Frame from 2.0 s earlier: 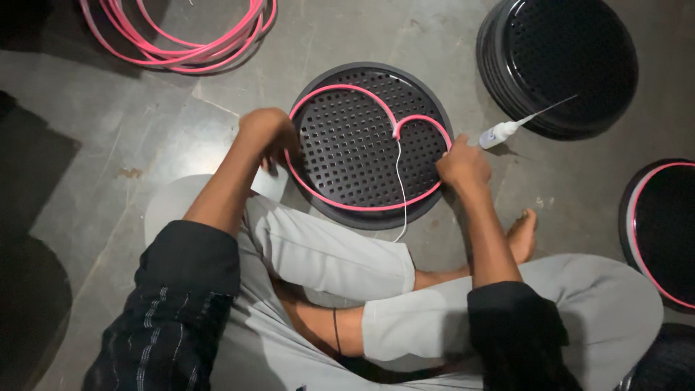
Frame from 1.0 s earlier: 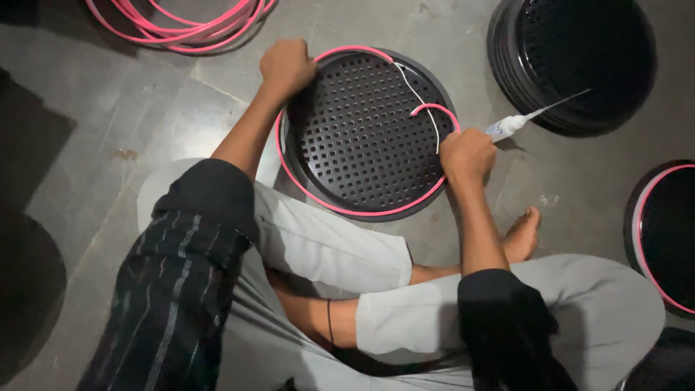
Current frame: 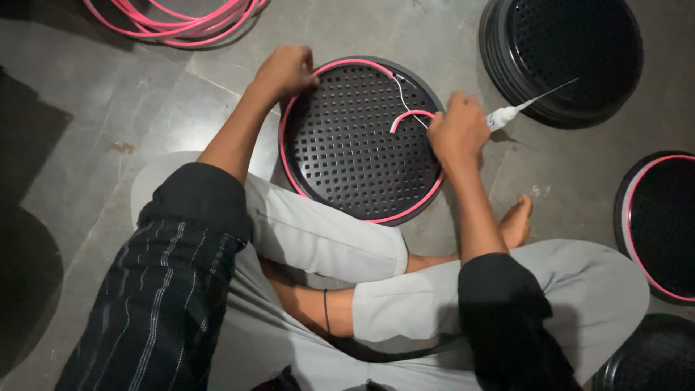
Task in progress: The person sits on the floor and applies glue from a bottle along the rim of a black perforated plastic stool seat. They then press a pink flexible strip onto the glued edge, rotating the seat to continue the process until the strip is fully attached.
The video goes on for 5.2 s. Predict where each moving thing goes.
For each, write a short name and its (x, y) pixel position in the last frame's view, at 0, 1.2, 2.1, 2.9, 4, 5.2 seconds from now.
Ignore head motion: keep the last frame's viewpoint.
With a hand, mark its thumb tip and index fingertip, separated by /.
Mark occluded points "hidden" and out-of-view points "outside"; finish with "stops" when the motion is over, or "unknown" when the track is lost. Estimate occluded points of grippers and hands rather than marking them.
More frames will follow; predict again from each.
black perforated stool seat: (363, 141) (356, 142) (361, 134) (340, 135) stops
white glue bottle with long nozzle: (502, 117) (502, 117) (503, 115) (409, 77) (398, 77) (374, 53)
left hand: (312, 78)/(307, 65) (316, 76)/(327, 59) (326, 61)/(331, 56) (322, 63)/(327, 58) (335, 61)/(337, 46) (342, 63)/(349, 47)
right hand: (438, 116)/(449, 110) (415, 153)/(459, 139) (493, 133)/(521, 100) (414, 94)/(411, 67) (423, 84)/(420, 66) (416, 62)/(404, 45)

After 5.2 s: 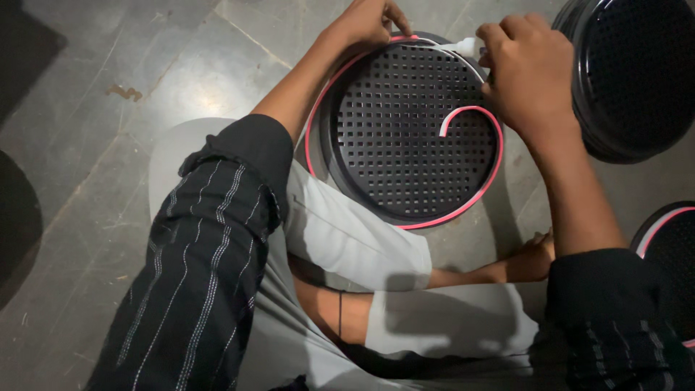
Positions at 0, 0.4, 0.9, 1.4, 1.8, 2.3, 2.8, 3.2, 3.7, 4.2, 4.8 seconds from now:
black perforated stool seat: (410, 130) (412, 131) (411, 132) (412, 129) (410, 130) (410, 141) (420, 143) stops
pink flexible strip with white wire: (410, 227) (412, 227) (408, 229) (408, 228) (415, 229) (430, 237) (436, 238) (433, 237) (434, 235) stops
white glue bottle with long nozzle: (470, 48) (471, 49) (538, 52) (531, 63) (535, 57) (535, 57) (535, 57) (535, 57) (535, 57) (535, 57) (539, 48)
left hand: (396, 48)/(407, 31) (399, 45)/(411, 30) (381, 36)/(408, 33) (407, 47)/(403, 34) (398, 41)/(409, 31) (414, 49)/(433, 42) (416, 50)/(418, 36) (388, 57)/(387, 47) (388, 59)/(388, 52) (386, 56)/(381, 49) (372, 60)/(378, 54)
right hand: (495, 65)/(489, 44) (493, 63)/(488, 44) (529, 71)/(546, 45) (520, 82)/(541, 61) (460, 140)/(512, 142) (470, 149)/(525, 155) (438, 48)/(442, 46) (436, 52)/(441, 51) (434, 55)/(439, 52) (482, 74)/(481, 69) (519, 59)/(533, 46)

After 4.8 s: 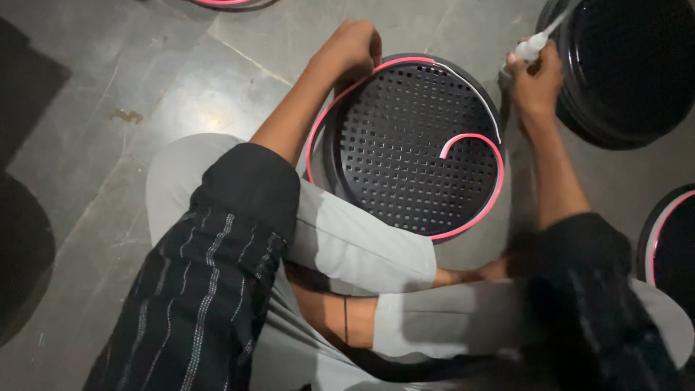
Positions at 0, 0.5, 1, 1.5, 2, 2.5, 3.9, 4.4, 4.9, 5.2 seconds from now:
pink flexible strip with white wire: (437, 237) (438, 234) (439, 234) (437, 235) (435, 237) (434, 236) (381, 213) (383, 213) (385, 223) (384, 225)
white glue bottle with long nozzle: (528, 51) (471, 87) (452, 64) (459, 50) (488, 63) (528, 85) (541, 86) stops
left hand: (364, 68)/(370, 62) (365, 66)/(367, 55) (367, 70)/(367, 55) (367, 71)/(366, 58) (366, 72)/(363, 62) (363, 73)/(359, 60) (424, 36)/(418, 24) (426, 42)/(419, 30) (403, 40)/(402, 32) (403, 42)/(401, 33)
right hand: (509, 61)/(523, 48) (476, 99)/(483, 78) (474, 68)/(475, 60) (487, 58)/(485, 51) (506, 72)/(507, 59) (521, 91)/(547, 73) (443, 104)/(461, 90) (432, 72)/(442, 39) stops

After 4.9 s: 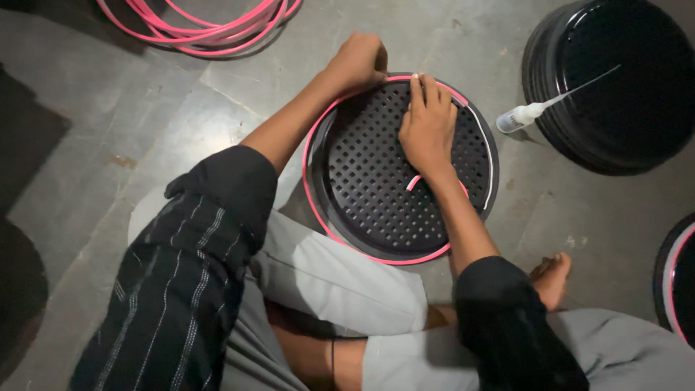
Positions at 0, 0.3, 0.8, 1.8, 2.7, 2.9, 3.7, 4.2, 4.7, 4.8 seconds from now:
pink flexible strip with white wire: (375, 260) (374, 262) (404, 267) (411, 268) (411, 267) (412, 269) (409, 270) (407, 264) stops
white glue bottle with long nozzle: (520, 117) (520, 117) (515, 120) (457, 109) (455, 79) (463, 83) (525, 116) (530, 118) (528, 112) (528, 110)
left hand: (382, 78)/(380, 70) (382, 80)/(380, 71) (378, 78)/(373, 70) (374, 81)/(371, 71) (370, 78)/(371, 70) (370, 79)/(371, 70) (369, 80)/(367, 73) stops
right hand: (409, 110)/(415, 76) (410, 109)/(416, 76) (506, 132)/(538, 118) (482, 122)/(469, 96) (493, 79)/(485, 73) (496, 85)/(492, 78) (529, 116)/(554, 101) (524, 121)/(555, 102) (524, 122)/(540, 105) (525, 125)/(538, 109)

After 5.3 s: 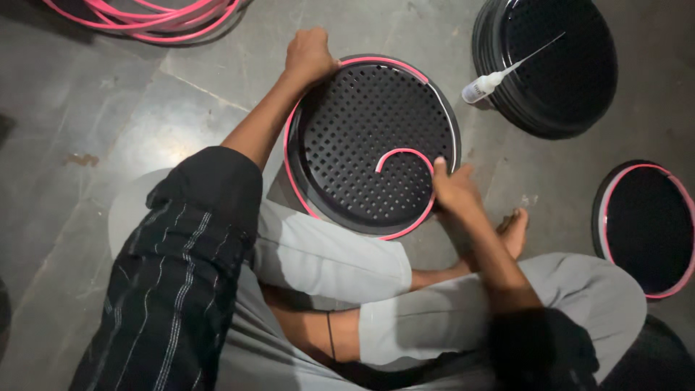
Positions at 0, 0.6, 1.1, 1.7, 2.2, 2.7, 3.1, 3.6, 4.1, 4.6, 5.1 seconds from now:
black perforated stool seat: (374, 144) (395, 143) (393, 147) (389, 148) (391, 150) (389, 150) (392, 146) (391, 147) (392, 146) (391, 148) (386, 146)
pink flexible strip with white wire: (387, 238) (338, 218) (345, 223) (345, 213) (353, 220) (352, 218) (357, 217) (357, 217) (355, 215) (354, 217) (343, 211)
white glue bottle with long nozzle: (482, 87) (482, 87) (482, 87) (482, 87) (482, 85) (422, 100) (411, 82) (398, 62) (415, 51) (463, 62) (484, 97)
left hand: (339, 65)/(322, 47) (391, 56)/(375, 46) (337, 77)/(335, 67) (339, 79)/(336, 69) (338, 81)/(335, 75) (334, 82)/(338, 76) (336, 83)/(339, 75) (334, 78)/(338, 73) (336, 80)/(339, 73) (335, 85)/(336, 78) (327, 78)/(328, 60)
right hand: (444, 159)/(468, 170) (429, 190)/(447, 181) (454, 210)/(471, 189) (485, 158)/(509, 153) (473, 94)/(484, 80) (436, 111)/(431, 91) (440, 94)/(425, 73) (429, 63)/(420, 53) (443, 50)/(435, 47) (481, 76)/(475, 62) (482, 107)/(494, 90)

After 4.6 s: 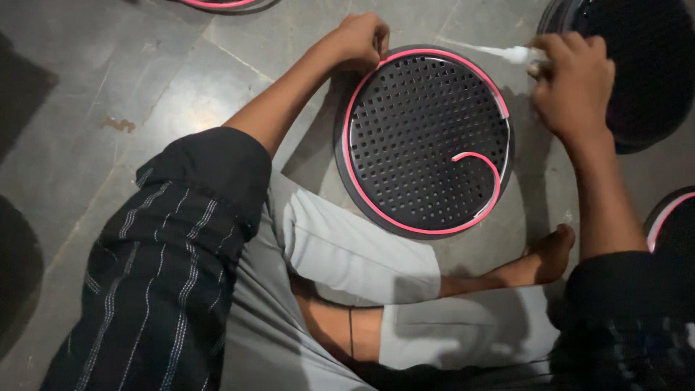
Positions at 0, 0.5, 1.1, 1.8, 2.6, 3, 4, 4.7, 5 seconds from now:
black perforated stool seat: (425, 141) (419, 139) (417, 135) (398, 128) (396, 126) (397, 129) (413, 139) stops
pink flexible strip with white wire: (376, 209) (365, 201) (362, 198) (331, 186) (332, 182) (335, 191) (367, 210) stops
white glue bottle with long nozzle: (523, 55) (534, 97) (530, 93) (530, 93) (530, 93) (530, 93) (539, 97) (451, 89) (437, 69)
left hand: (374, 67)/(376, 59) (366, 59)/(369, 39) (357, 58)/(357, 49) (375, 40)/(360, 32) (373, 38)/(358, 30) (371, 43)/(358, 32) (344, 61)/(342, 52) (348, 74)/(340, 54) (349, 73)/(343, 56)
right hand: (539, 73)/(535, 57) (528, 107)/(546, 89) (524, 138)/(538, 138) (522, 144)/(521, 146) (498, 119)/(502, 120) (502, 117)/(503, 121) (520, 102)/(539, 87) (459, 100)/(461, 81) (458, 82)/(452, 62)

